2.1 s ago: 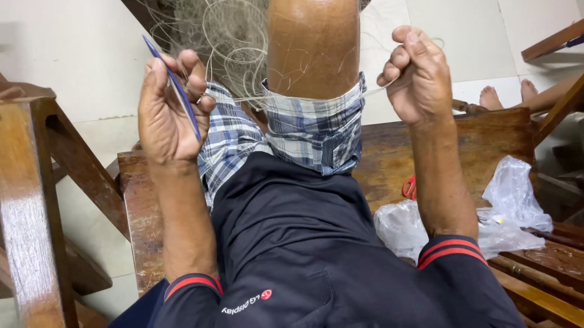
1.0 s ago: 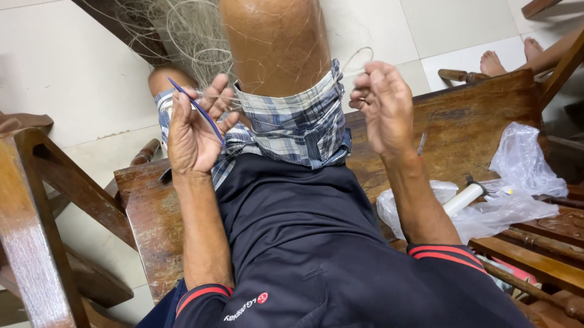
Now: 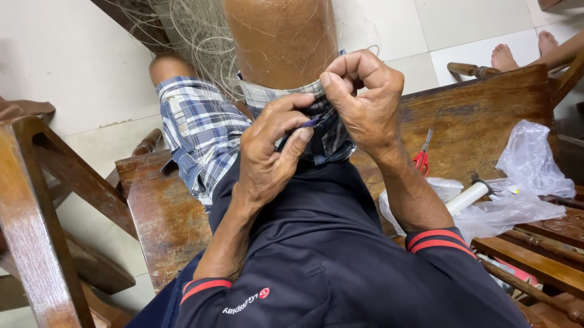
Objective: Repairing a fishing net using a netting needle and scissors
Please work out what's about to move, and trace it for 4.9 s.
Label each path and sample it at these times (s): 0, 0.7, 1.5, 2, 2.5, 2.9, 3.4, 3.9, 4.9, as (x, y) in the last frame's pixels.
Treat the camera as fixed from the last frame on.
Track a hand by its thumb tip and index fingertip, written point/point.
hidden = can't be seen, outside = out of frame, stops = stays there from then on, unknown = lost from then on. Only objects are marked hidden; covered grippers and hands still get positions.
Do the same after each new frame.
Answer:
blue netting needle: (304, 125) (301, 120) (289, 127) (278, 120) (271, 117) (271, 117) (272, 117) (266, 114) (263, 108)
red-handled scissors: (423, 156) (423, 156) (423, 156) (423, 156) (423, 156) (423, 156) (411, 150) (379, 152) (371, 144)
clear nylon fishing net: (212, 38) (214, 37) (211, 40) (211, 38) (207, 44) (206, 45) (207, 40) (207, 43) (195, 33)
left hand: (307, 128)/(309, 121) (303, 123)/(305, 119) (316, 123)/(304, 107) (302, 108)/(304, 107) (295, 106)/(300, 112) (296, 106)/(300, 112) (296, 106)/(301, 111) (289, 104)/(295, 107) (287, 99)/(293, 103)
right hand: (325, 73)/(329, 78) (359, 78)/(366, 78) (313, 114)/(317, 110) (309, 114)/(313, 113) (325, 119)/(326, 119) (397, 99)/(401, 96) (402, 148)/(415, 143) (375, 157)/(382, 142) (365, 150)/(370, 138)

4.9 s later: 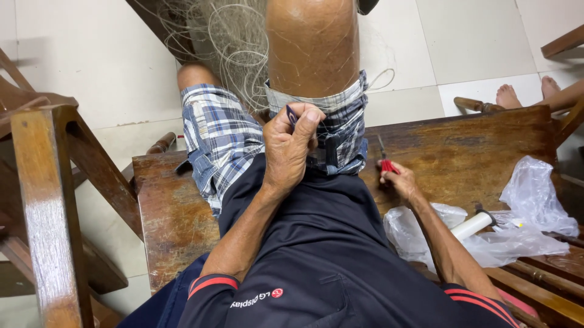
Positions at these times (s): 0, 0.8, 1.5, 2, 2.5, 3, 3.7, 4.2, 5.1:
blue netting needle: (292, 117) (291, 112) (287, 108) (288, 109) (290, 110) (290, 111) (289, 111) (239, 136) (210, 108)
red-handled scissors: (385, 161) (478, 99) (375, 155) (352, 163) (348, 154) (349, 146) (352, 158) (412, 117) (402, 170)
clear nylon fishing net: (242, 46) (246, 31) (250, 44) (249, 42) (249, 43) (250, 45) (248, 46) (245, 51) (245, 51)
left hand: (315, 110)/(319, 114) (315, 110)/(319, 119) (311, 105)/(317, 111) (313, 107)/(317, 114) (314, 109)/(318, 114) (315, 110)/(318, 115) (313, 110)/(317, 117) (268, 127)/(270, 130) (222, 93)/(225, 79)
right hand: (375, 171)/(381, 159) (438, 133)/(410, 105) (372, 178)/(341, 152) (348, 202)/(329, 169) (344, 188)/(327, 157) (343, 178)/(328, 151) (352, 202)/(337, 159) (391, 127)/(398, 116) (402, 182)/(408, 181)

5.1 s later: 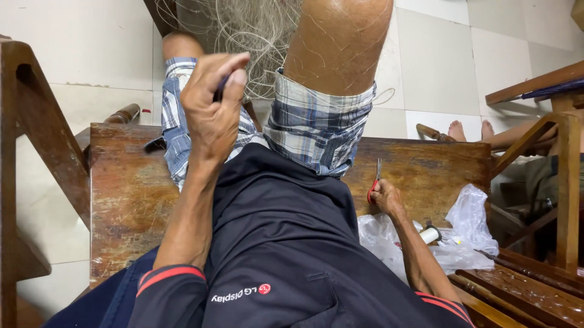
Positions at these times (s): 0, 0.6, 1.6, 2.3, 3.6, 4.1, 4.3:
blue netting needle: (222, 85) (284, 26) (284, 50) (280, 30) (272, 48) (249, 54) (243, 52)
clear nylon fishing net: (265, 36) (299, 37) (268, 2) (271, 3) (274, 14) (279, 19) (280, 19)
left hand: (238, 71)/(245, 58) (306, 23)/outside (315, 65)/(305, 20) (309, 33)/outside (308, 59)/(299, 24) (288, 63)/(280, 26) (279, 58)/(272, 25)
right hand: (372, 193)/(378, 193) (400, 36)/(390, 15) (407, 30)/(408, 39) outside/(402, 23) (385, 14)/(384, 25) (401, 29)/(396, 27) (405, 35)/(398, 29)

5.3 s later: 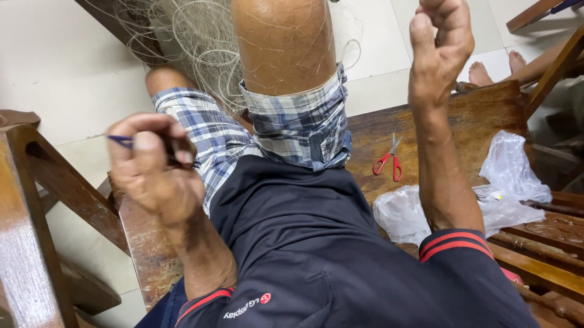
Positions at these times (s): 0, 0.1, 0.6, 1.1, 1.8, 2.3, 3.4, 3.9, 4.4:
blue netting needle: (137, 146) (167, 138) (236, 132) (252, 131) (269, 133) (236, 133) (170, 117) (191, 134) (219, 152)
clear nylon fishing net: (217, 41) (214, 41) (192, 36) stops
left hand: (144, 132)/(160, 126) (184, 126)/(190, 119) (258, 119)/(255, 112) (277, 116)/(281, 107) (290, 113)/(287, 93) (248, 120)/(262, 102) (122, 95)/(150, 67) (155, 106)/(200, 90) (184, 115)/(220, 102)
right hand: (420, 14)/(423, 4) (413, 38)/(413, 26) (323, 113)/(324, 101) (301, 113)/(298, 89) (303, 112)/(299, 89) (307, 118)/(301, 94) (311, 143)/(310, 144) (310, 140)/(306, 133) (267, 170)/(261, 137)

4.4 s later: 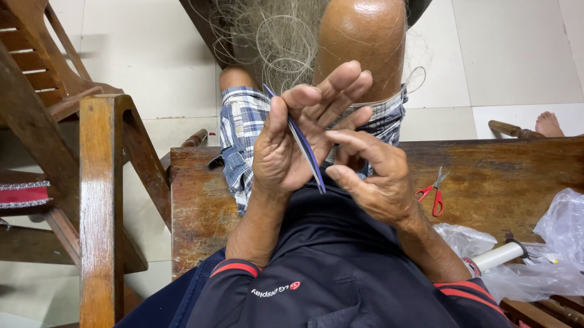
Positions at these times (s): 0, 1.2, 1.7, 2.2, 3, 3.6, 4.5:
blue netting needle: (299, 138) (316, 146) (271, 120) (277, 82) (252, 38) (250, 26) (268, 26)
left hand: (278, 102)/(314, 95) (338, 150)/(347, 133) (261, 92)/(289, 111) (250, 53)/(282, 59) (226, 27)/(257, 19) (242, 21)/(278, 26) (237, 15)/(277, 3)
right hand: (327, 166)/(330, 136) (328, 158)/(321, 161) (344, 158)/(342, 135) (349, 157)/(344, 111) (364, 147)/(360, 149) (403, 132)/(397, 139) (357, 133)/(355, 136)

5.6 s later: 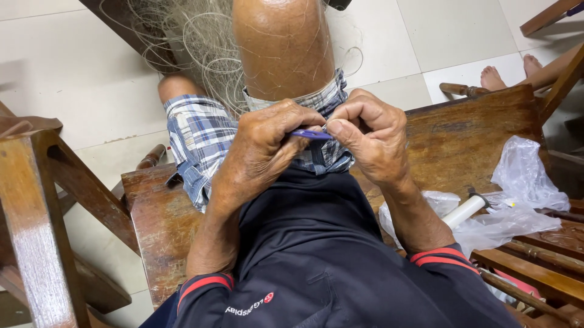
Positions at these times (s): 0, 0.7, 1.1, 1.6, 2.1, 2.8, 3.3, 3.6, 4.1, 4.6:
blue netting needle: (307, 134) (299, 102) (303, 103) (307, 104) (305, 104) (309, 102) (311, 98) (310, 96) (276, 96) (238, 116)
left hand: (314, 130)/(324, 125) (303, 89)/(305, 94) (302, 87)/(304, 90) (300, 85)/(304, 88) (297, 86)/(303, 88) (302, 87)/(302, 90) (305, 84)/(303, 86) (303, 84)/(303, 84) (302, 80)/(301, 76) (245, 111)/(269, 109)
right hand: (330, 122)/(333, 127) (322, 83)/(324, 86) (326, 84)/(326, 76) (322, 79)/(323, 69) (317, 77)/(319, 71) (318, 79)/(318, 70) (309, 79)/(312, 72) (310, 70)/(312, 76) (319, 79)/(321, 86) (325, 78)/(325, 85)

